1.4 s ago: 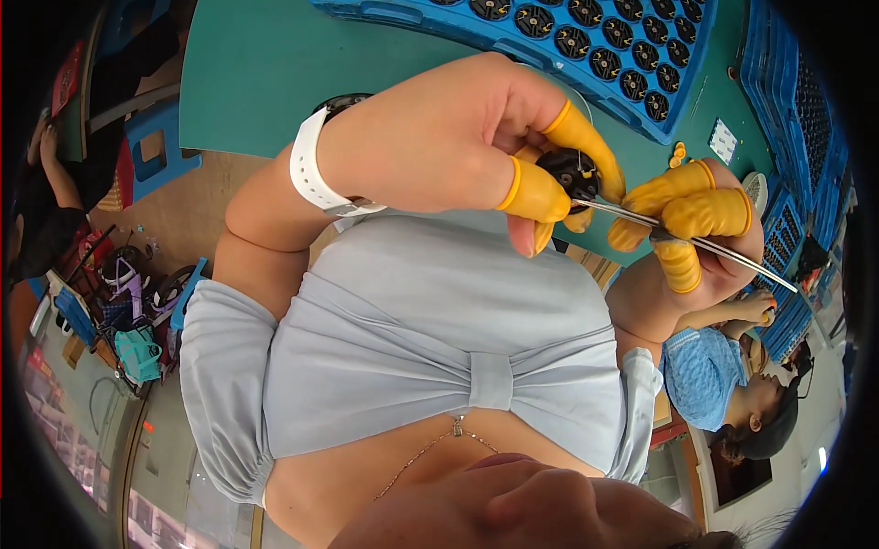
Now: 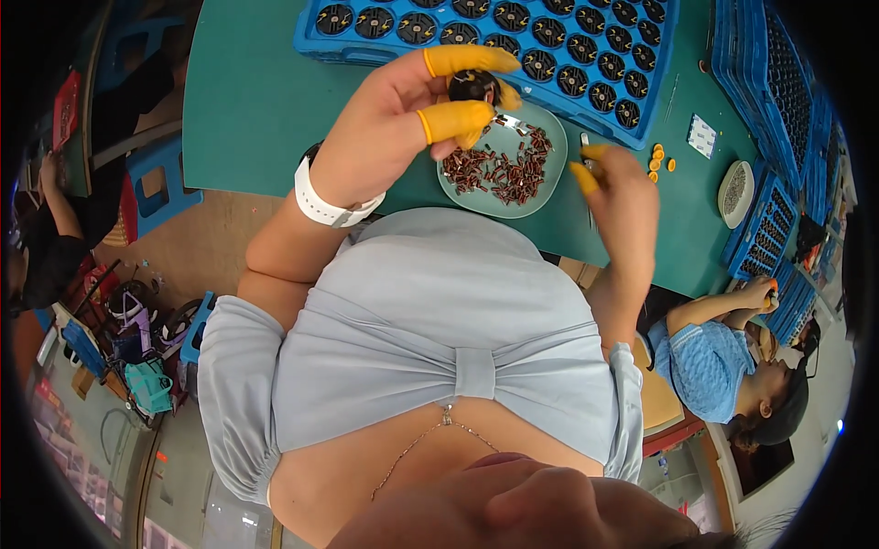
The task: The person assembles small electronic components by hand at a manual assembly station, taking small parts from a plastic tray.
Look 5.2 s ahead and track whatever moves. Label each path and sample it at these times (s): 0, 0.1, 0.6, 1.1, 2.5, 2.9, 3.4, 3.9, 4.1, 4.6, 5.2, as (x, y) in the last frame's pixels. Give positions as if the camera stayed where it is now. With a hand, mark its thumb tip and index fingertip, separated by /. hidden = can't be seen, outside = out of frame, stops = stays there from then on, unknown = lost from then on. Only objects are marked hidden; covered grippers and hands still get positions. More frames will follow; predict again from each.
black round motor end cap: (474, 89) (477, 86) (492, 112) (463, 137) (504, 119) (534, 146) (545, 152) (537, 155) (536, 152) (535, 147) (548, 154)
metal tweezers: (588, 181) hidden hidden hidden (607, 203) stops
small copper coil inductor: hidden hidden hidden (532, 141) (562, 139) (550, 173) (554, 177) (540, 176) (546, 174) (560, 168) (567, 175)
left hand: (479, 115)/(506, 61) (478, 109)/(501, 58) (472, 105)/(504, 79) (506, 155)/(514, 137) (511, 134)/(540, 96) (521, 178)/(552, 101) (530, 182)/(568, 130) (522, 189)/(558, 129) (524, 186)/(557, 125) (524, 170)/(550, 117) (538, 181)/(564, 122)
right hand: (579, 175)/(590, 159) (546, 160)/(552, 140) (529, 155)/(535, 139) (537, 160)/(543, 139) (566, 153)/(573, 129) (549, 188)/(566, 155) (551, 194)/(567, 157) (547, 193)/(562, 160) (548, 188)/(560, 158) (560, 176)/(576, 156) (557, 184)/(577, 164)

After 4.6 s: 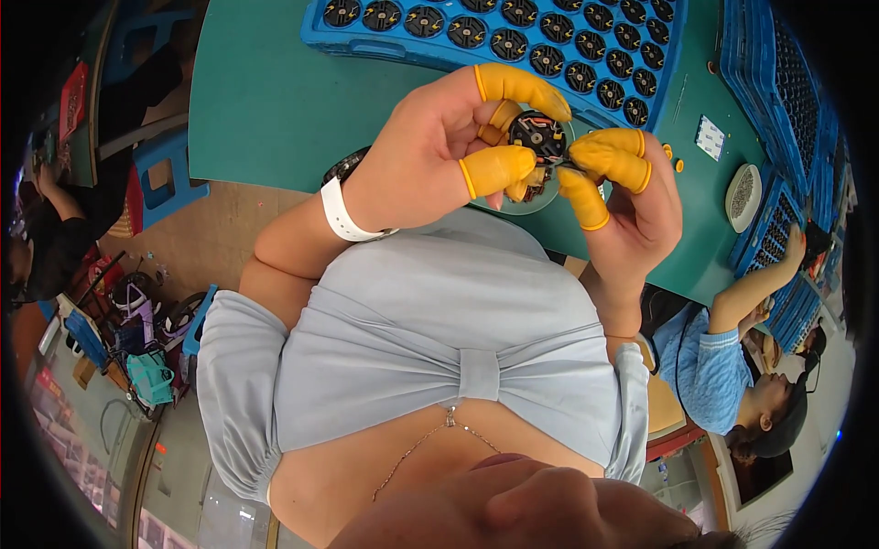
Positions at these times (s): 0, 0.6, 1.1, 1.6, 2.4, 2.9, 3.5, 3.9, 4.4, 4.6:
black round motor end cap: (537, 139) (551, 144) (544, 143) (544, 145) (542, 129) (550, 125) (542, 97) outside outside outside
small copper coil inductor: (563, 161) (570, 169) (562, 162) (558, 159) (560, 146) (562, 138) hidden hidden hidden hidden
left hand: (526, 161)/(554, 108) (540, 173)/(567, 112) (527, 167)/(565, 115) (532, 169)/(569, 121) (530, 152)/(564, 95) (541, 158)/(574, 96) (537, 131)/(559, 67) outside outside outside
right hand: (564, 169)/(580, 148) (560, 177)/(581, 157) (559, 175)/(580, 156) (578, 181)/(586, 147) (556, 157)/(577, 130) (577, 161)/(589, 121) (578, 141)/(586, 102) (547, 157)/(555, 129) (511, 177)/(522, 153) (504, 175)/(511, 152)

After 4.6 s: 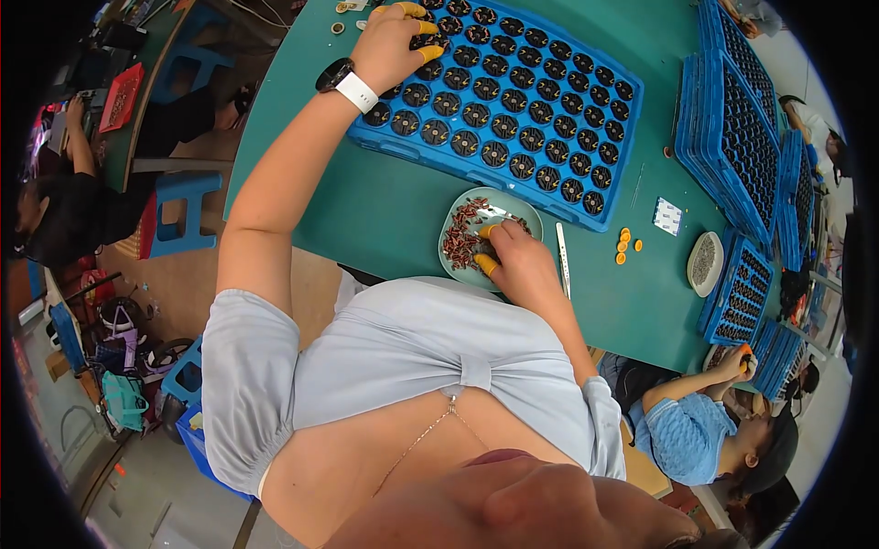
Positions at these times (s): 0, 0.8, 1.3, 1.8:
black round motor end cap: hidden hidden (484, 199) (483, 228)
left hand: (439, 52)/(434, 30) (471, 58)/(465, 42) (486, 215)/(503, 192) (500, 242)/(505, 233)
right hand: (487, 260)/(493, 241) (501, 241)/(502, 231) (517, 244)/(515, 227) (516, 239)/(518, 222)

